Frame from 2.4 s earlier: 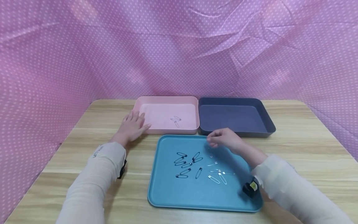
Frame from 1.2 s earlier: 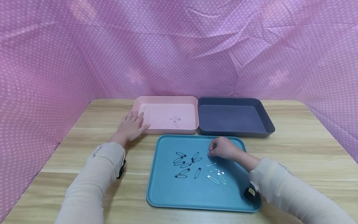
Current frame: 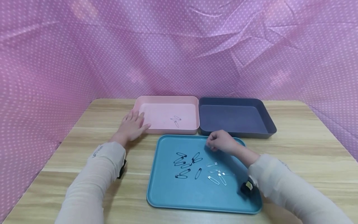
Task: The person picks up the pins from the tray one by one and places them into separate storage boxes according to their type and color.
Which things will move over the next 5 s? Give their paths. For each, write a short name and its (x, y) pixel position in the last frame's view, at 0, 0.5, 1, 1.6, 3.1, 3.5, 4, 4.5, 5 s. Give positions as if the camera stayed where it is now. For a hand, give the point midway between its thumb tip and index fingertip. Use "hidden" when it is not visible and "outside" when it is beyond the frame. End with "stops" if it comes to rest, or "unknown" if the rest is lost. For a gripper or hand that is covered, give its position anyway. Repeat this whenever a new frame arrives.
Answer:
silver safety pin: (205, 144) (195, 132) (187, 120) (179, 116) (173, 122) stops
right hand: (205, 144) (197, 132) (188, 121) (180, 116) (174, 121) (176, 120) (182, 125) (190, 131) (197, 139)

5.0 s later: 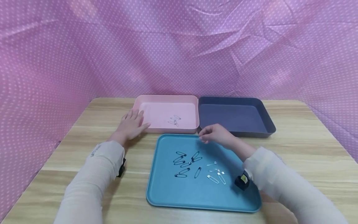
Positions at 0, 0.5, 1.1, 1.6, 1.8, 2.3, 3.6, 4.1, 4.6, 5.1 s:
silver safety pin: (211, 164) (211, 164) (211, 164) (211, 164) (211, 164) (210, 162) (190, 125) (180, 116) (177, 114) (176, 116)
right hand: (197, 137) (204, 147) (209, 154) (210, 160) (210, 161) (210, 161) (190, 128) (182, 116) (178, 114) (177, 115)

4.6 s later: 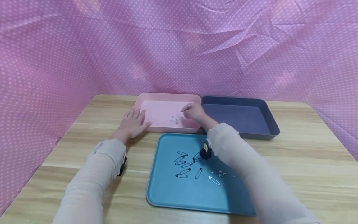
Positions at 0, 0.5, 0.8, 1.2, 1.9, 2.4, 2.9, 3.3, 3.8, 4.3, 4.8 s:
right hand: (180, 113) (179, 114) (178, 115) (178, 114) (185, 115) (192, 124) (203, 136) (212, 149) (220, 161) (225, 168) (227, 174)

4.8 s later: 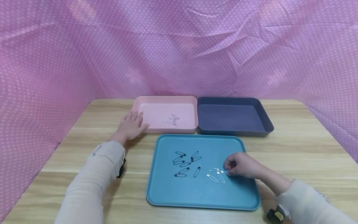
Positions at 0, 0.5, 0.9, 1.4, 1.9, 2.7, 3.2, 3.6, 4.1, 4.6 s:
silver safety pin: (225, 172) (225, 172) (223, 164) (209, 142) (195, 128) (180, 115) (173, 115) (169, 117) stops
right hand: (224, 171) (224, 171) (223, 163) (208, 145) (193, 131) (180, 118) (174, 116) (170, 118) (168, 117) (170, 115)

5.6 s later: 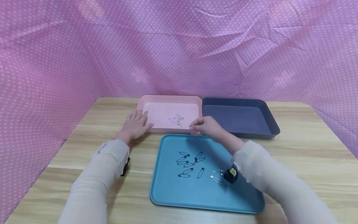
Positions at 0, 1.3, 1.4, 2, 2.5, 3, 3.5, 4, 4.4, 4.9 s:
silver safety pin: (217, 171) (217, 171) (217, 171) (217, 171) (218, 170) (218, 171) (218, 170) (218, 170) (216, 168) (210, 152)
right hand: (188, 128) (214, 157) (215, 160) (216, 167) (217, 168) (218, 167) (217, 167) (217, 170) (218, 167) (211, 152)

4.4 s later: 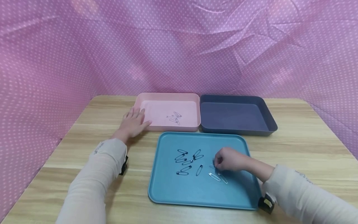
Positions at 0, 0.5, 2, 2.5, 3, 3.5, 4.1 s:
silver safety pin: (213, 167) (207, 152) (178, 114) stops
right hand: (214, 167) (208, 151) (178, 112) (177, 112) (180, 109) (189, 115) (203, 134)

